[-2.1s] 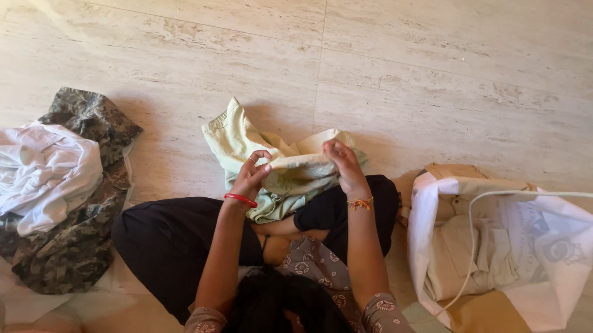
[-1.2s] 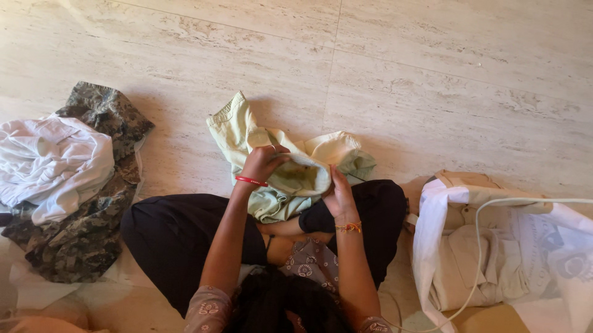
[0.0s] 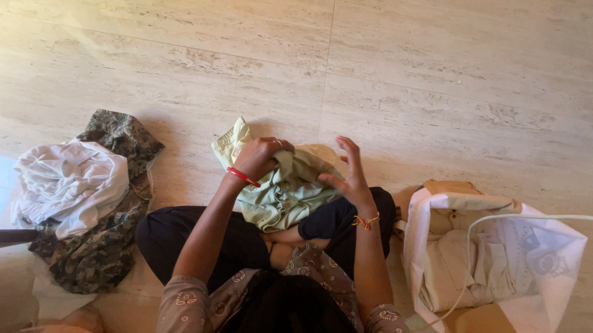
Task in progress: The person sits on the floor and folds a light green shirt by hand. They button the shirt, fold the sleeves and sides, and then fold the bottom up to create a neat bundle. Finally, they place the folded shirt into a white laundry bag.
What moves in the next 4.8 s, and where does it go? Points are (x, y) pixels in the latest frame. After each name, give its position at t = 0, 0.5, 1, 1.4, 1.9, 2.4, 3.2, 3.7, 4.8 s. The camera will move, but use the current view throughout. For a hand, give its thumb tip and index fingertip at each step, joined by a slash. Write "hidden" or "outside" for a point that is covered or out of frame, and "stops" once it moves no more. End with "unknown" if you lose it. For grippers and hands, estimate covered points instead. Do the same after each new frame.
light green shirt: (278, 180) (245, 175) (263, 5) (289, 117) (278, 124) (278, 124) (274, 122) (277, 120) (242, 2)
left hand: (279, 158)/(294, 149) (209, 140)/(221, 131) outside (189, 145)/(201, 137) (253, 206)/(245, 186) (233, 199)/(226, 183) (238, 198)/(217, 178) (202, 164)/(199, 150) unknown
right hand: (323, 172)/(339, 141) (287, 205)/(290, 194) (387, 49)/(408, 46) (327, 181)/(330, 167) (347, 178)/(356, 167) (357, 163)/(365, 167) (382, 166)/(382, 160) (393, 154)/(393, 149) (443, 14)/(442, 4)

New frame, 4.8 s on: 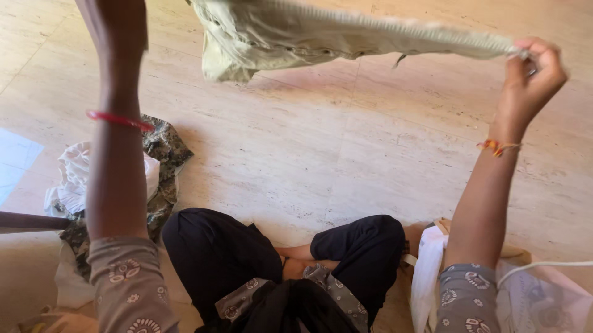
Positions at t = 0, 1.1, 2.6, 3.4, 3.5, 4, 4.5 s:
light green shirt: (315, 35) (315, 144) (316, 137) (313, 145) (312, 149) (308, 154) (308, 153)
right hand: (512, 62)/(514, 53) (409, 198)/(408, 194) (408, 174)/(418, 169) (380, 185)/(399, 166) (397, 178)/(419, 168) (408, 172)/(409, 169) (427, 173)/(445, 166)

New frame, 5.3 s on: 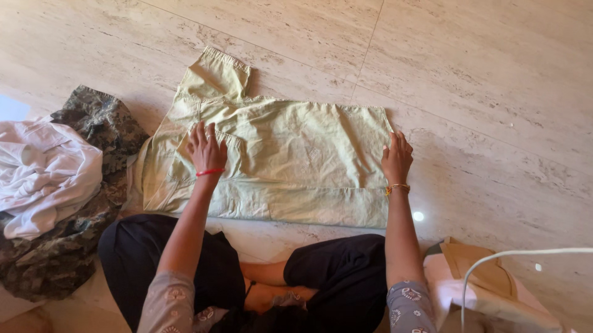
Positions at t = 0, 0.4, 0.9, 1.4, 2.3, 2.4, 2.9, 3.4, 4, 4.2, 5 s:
light green shirt: (267, 159) (263, 157) (270, 149) (276, 173) (276, 172) (274, 170) (274, 164) (266, 160) (274, 161) (276, 160) (282, 158)
left hand: (224, 143)/(211, 123) (226, 81)/(247, 60) (219, 59)/(221, 59) (199, 165)/(207, 154) (203, 142)/(186, 139) (203, 140)/(190, 140) (204, 146)/(195, 149) (192, 156)/(192, 164) (196, 163)/(198, 170) (197, 163)/(198, 170) (195, 158)/(197, 171)
right hand: (385, 148)/(392, 134) (368, 110)/(379, 92) (385, 104)/(389, 99) (384, 173)/(383, 167) (274, 171)/(275, 166) (246, 161)/(247, 153) (234, 154)/(243, 139) (243, 190)/(234, 189) (264, 184)/(253, 182) (270, 185)/(265, 181) (268, 159)/(273, 154)

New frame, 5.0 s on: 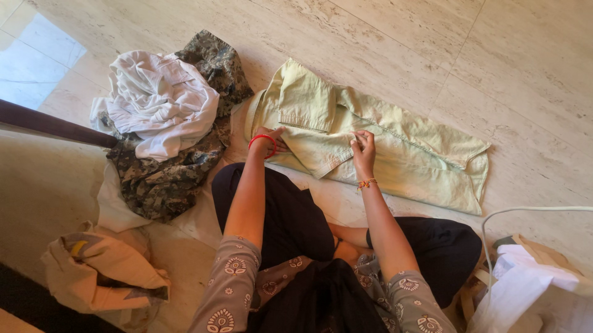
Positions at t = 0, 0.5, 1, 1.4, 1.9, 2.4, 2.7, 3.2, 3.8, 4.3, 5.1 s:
light green shirt: (366, 142) (370, 141) (367, 143) (358, 144) (367, 160) (365, 157) (367, 158) (372, 159) (375, 156) (362, 158) (357, 155)
left hand: (283, 127)/(282, 140) (285, 129)/(281, 122) (282, 119)/(274, 112) (273, 113)/(267, 112) (259, 82)/(253, 81) (259, 137)/(257, 126) (270, 123)/(272, 118) (277, 110)/(273, 96) (272, 129)/(274, 114) (278, 122)/(272, 117) (270, 114)/(270, 108)
right hand: (352, 140)/(358, 135) (341, 135)/(344, 129) (358, 152)/(364, 140) (470, 171)/(482, 173) (472, 171)/(477, 175) (467, 176)/(479, 172) (470, 182)/(467, 173) (472, 175)/(481, 173) (318, 139)/(328, 137) (340, 140)/(353, 136) (329, 149)/(346, 149)

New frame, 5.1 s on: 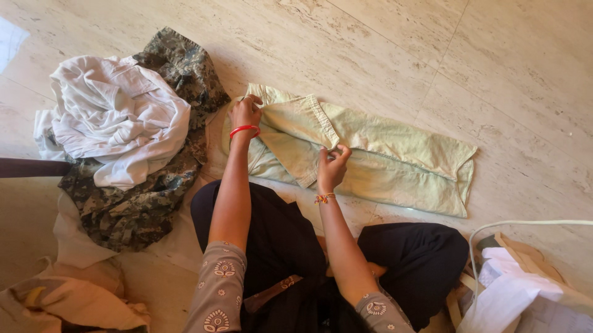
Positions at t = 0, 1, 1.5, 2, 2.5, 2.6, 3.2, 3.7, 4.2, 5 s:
left hand: (260, 111)/(260, 104) (256, 113)/(254, 112) (268, 114)/(267, 107) (288, 137)/(280, 104) (288, 143)/(284, 112) (287, 143)/(283, 113) (281, 148)/(269, 120) (268, 136)/(259, 129) (269, 130)/(263, 131) (268, 126)/(262, 128)
right hand: (322, 147)/(339, 147) (333, 157)/(341, 153) (332, 145)/(344, 135) (432, 181)/(449, 165) (458, 186)/(454, 176) (457, 183)/(457, 173) (411, 176)/(428, 159) (409, 182)/(428, 164) (411, 184)/(430, 166) (341, 164)/(347, 151)

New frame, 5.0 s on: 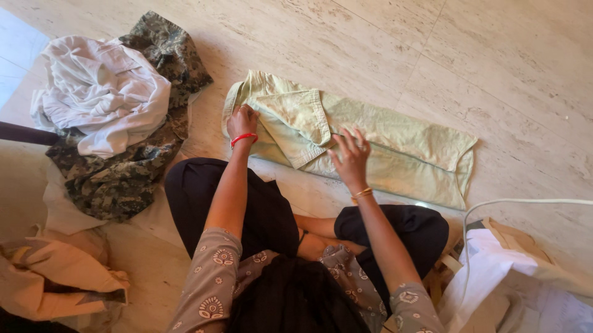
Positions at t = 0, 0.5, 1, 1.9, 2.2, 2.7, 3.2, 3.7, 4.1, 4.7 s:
light green shirt: (348, 141) (349, 138) (351, 143) (347, 140) (345, 140) (341, 139) (336, 136) (318, 130) (313, 136) (316, 136)
left hand: (257, 113)/(252, 114) (255, 110)/(252, 112) (291, 129)/(282, 101) (282, 128)/(272, 100) (285, 132)/(278, 101) (284, 127)/(291, 120) (288, 133)/(299, 118) (366, 167)/(355, 140) (372, 161)/(374, 132) (379, 160)/(375, 130)
right hand: (331, 151)/(337, 137) (322, 145)/(313, 131) (405, 164)/(420, 145) (452, 164)/(449, 160) (454, 168)/(450, 164) (443, 169)/(481, 173) (441, 157)/(456, 150) (402, 161)/(418, 147) (412, 128)/(420, 116) (404, 122)/(422, 108)

